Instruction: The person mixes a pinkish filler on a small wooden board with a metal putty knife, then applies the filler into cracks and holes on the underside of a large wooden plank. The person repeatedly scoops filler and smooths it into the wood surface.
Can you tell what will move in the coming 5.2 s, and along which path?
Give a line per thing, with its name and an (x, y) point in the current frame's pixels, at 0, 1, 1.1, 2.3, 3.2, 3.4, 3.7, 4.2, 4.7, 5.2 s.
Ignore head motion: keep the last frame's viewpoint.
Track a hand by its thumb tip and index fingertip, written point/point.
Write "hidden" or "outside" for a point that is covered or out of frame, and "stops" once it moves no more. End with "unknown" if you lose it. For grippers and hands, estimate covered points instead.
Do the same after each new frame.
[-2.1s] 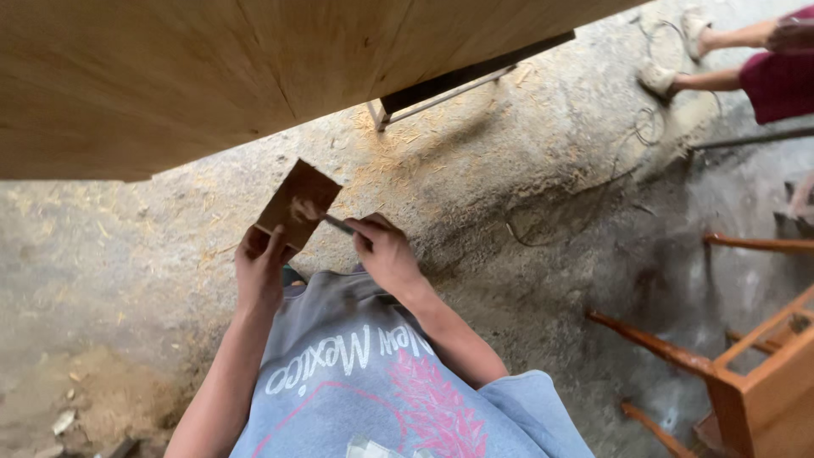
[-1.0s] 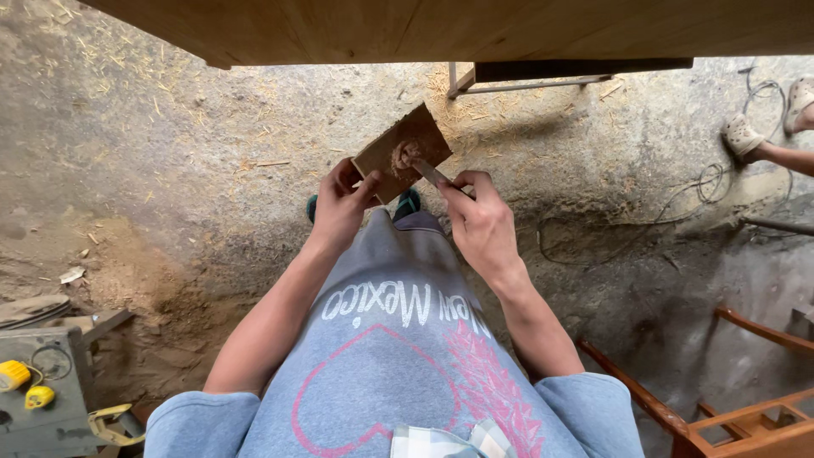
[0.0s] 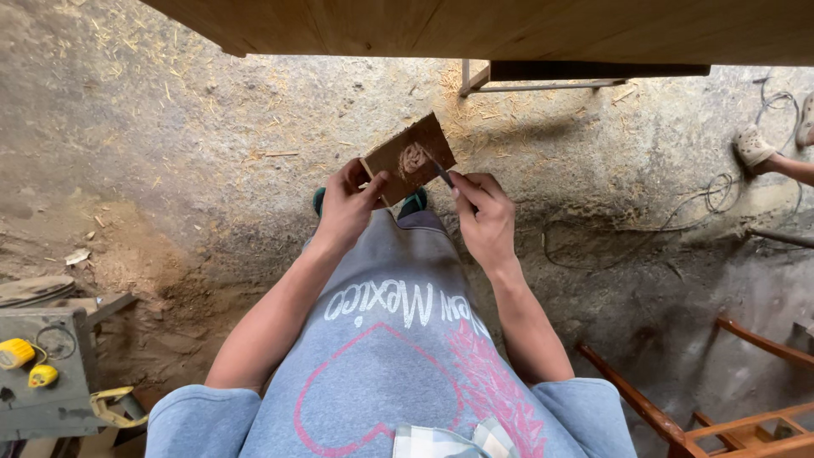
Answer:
metal putty knife: (445, 177) (437, 185) (438, 181) (434, 171) (454, 181) (452, 185) (464, 178) (476, 161) (446, 180) (465, 172)
right hand: (457, 189)/(450, 174) (448, 192)/(442, 177) (449, 192)/(444, 175) (441, 188)/(435, 176) (457, 197)/(452, 187) (463, 198)/(453, 185) (481, 186)/(478, 176) (487, 177)/(487, 167) (466, 189)/(463, 179) (470, 190)/(464, 179)

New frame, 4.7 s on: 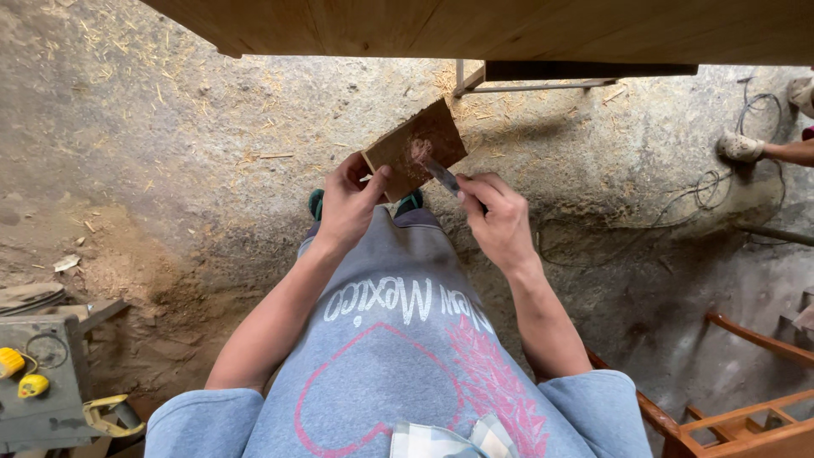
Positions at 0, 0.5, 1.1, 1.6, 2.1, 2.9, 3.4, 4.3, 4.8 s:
small wooden board with pink filler: (413, 150) (409, 152) (410, 153) (407, 154) (409, 153) (418, 151) (421, 154) (410, 130) (400, 130)
metal putty knife: (448, 181) (467, 172) (459, 173) (461, 176) (464, 176) (464, 172) (483, 157) (448, 165) (430, 173)
right hand: (468, 189)/(465, 179) (472, 191)/(467, 179) (465, 192)/(463, 185) (464, 191)/(460, 185) (469, 189)/(463, 181) (484, 175)/(477, 161) (494, 170)/(487, 156) (461, 178)/(460, 166) (439, 191)/(440, 170)

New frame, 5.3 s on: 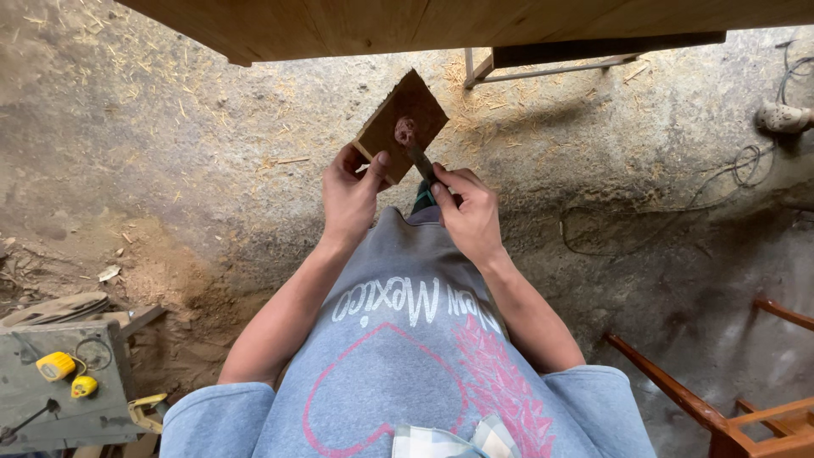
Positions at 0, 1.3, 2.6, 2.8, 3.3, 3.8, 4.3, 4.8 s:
small wooden board with pink filler: (401, 127) (409, 143) (409, 145) (411, 154) (407, 160) (395, 159) (385, 142) (392, 149)
metal putty knife: (426, 168) (462, 156) (454, 169) (453, 177) (454, 184) (433, 182) (418, 166) (417, 174)
left hand: (386, 155)/(381, 143) (385, 167)/(384, 159) (384, 169)/(382, 160) (389, 177)/(383, 163) (380, 175)/(382, 165) (375, 180)/(380, 174) (364, 170)/(369, 161) (374, 176)/(378, 167)
right hand: (434, 186)/(432, 165) (471, 177)/(464, 169) (474, 193)/(460, 178) (471, 195)/(461, 180) (472, 202)/(463, 187) (453, 191)/(444, 185) (446, 189)/(434, 179) (441, 192)/(431, 184)

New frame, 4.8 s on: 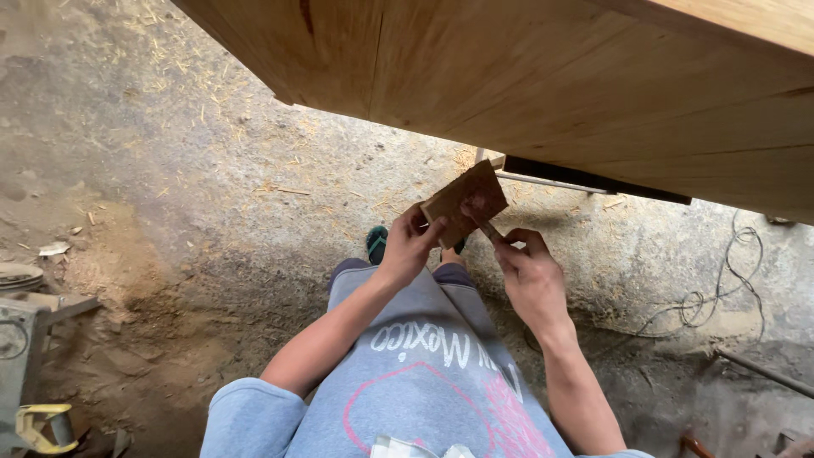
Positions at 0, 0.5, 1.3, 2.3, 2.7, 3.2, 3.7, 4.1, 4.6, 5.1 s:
small wooden board with pink filler: (464, 204) (467, 199) (472, 205) (468, 210) (473, 207) (475, 209) (479, 202) (478, 206) (488, 207) (487, 203)
metal putty knife: (491, 232) (511, 226) (511, 225) (503, 245) (517, 231) (521, 235) (530, 229) (523, 234) (546, 224) (534, 236)
left hand: (443, 221)/(443, 214) (441, 217)/(441, 204) (447, 221)/(447, 206) (450, 222)/(449, 213) (449, 219)/(446, 215) (451, 220)/(450, 216) (452, 218)/(451, 212) (456, 218)/(456, 215) (459, 225)/(457, 213) (458, 220)/(458, 204)
right hand: (508, 253)/(500, 243) (525, 237)/(519, 223) (525, 241)/(520, 227) (515, 263)/(511, 253) (527, 255)/(521, 243) (531, 252)/(526, 245) (544, 250)/(539, 239) (539, 249)/(533, 239) (559, 242)/(552, 229) (547, 243)/(542, 234)

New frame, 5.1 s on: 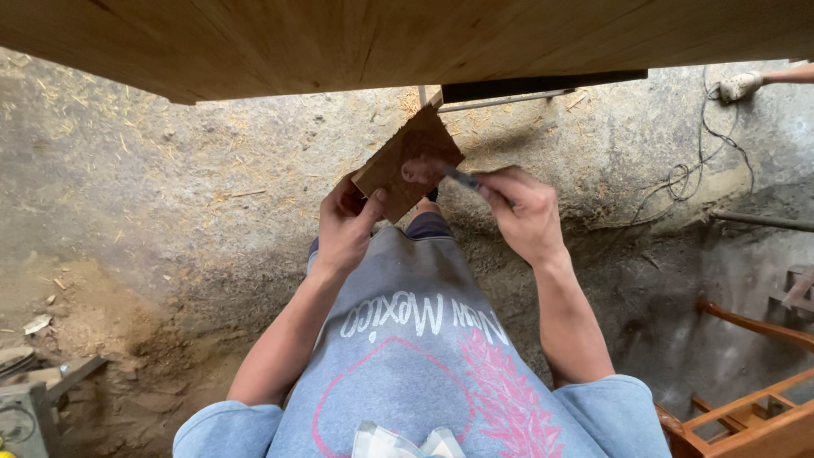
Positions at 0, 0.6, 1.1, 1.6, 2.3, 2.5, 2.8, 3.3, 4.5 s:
small wooden board with pink filler: (408, 163) (401, 162) (402, 161) (407, 160) (407, 158) (408, 162) (408, 149) (400, 140) (404, 148)
metal putty knife: (468, 182) (454, 192) (450, 188) (448, 186) (473, 168) (460, 187) (453, 191) (456, 171) (448, 177)
right hand: (483, 186)/(475, 178) (474, 198)/(464, 185) (466, 196)/(463, 193) (466, 192)/(459, 187) (477, 190)/(468, 185) (479, 192)/(468, 182) (472, 198)/(466, 188) (465, 186)/(460, 180) (468, 183)/(454, 171)

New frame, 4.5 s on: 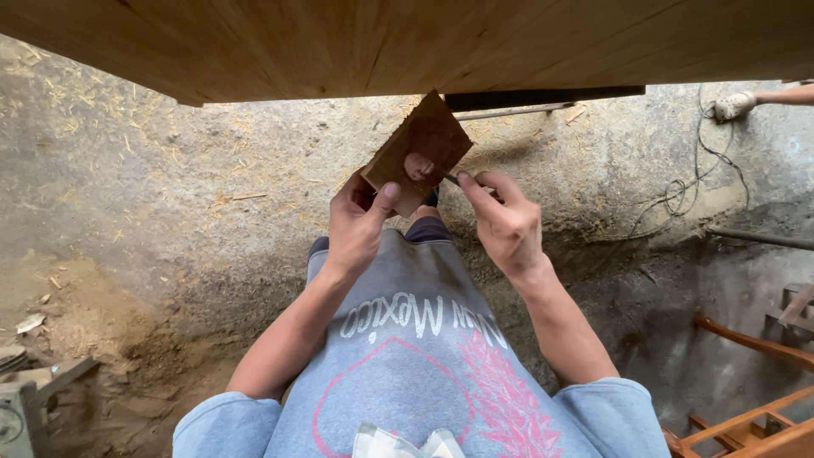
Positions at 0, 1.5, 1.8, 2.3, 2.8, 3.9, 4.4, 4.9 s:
small wooden board with pink filler: (416, 153) (388, 139) (390, 140) (397, 144) (402, 142) (409, 142) (376, 141) (383, 147)
metal putty knife: (459, 182) (443, 203) (440, 200) (471, 162) (434, 185) (451, 170) (458, 203) (427, 211)
left hand: (393, 186)/(389, 168) (359, 172)/(364, 157) (361, 174)/(362, 156) (356, 164)/(367, 167) (357, 171)/(371, 171) (370, 163)/(374, 169) (342, 184)/(344, 166) (352, 182)/(356, 165)
right hand: (479, 188)/(466, 176) (461, 206)/(461, 193) (466, 202)/(464, 190) (477, 184)/(475, 174) (449, 195)/(449, 183) (459, 195)/(466, 183) (468, 215)/(477, 204) (443, 219)/(447, 208)

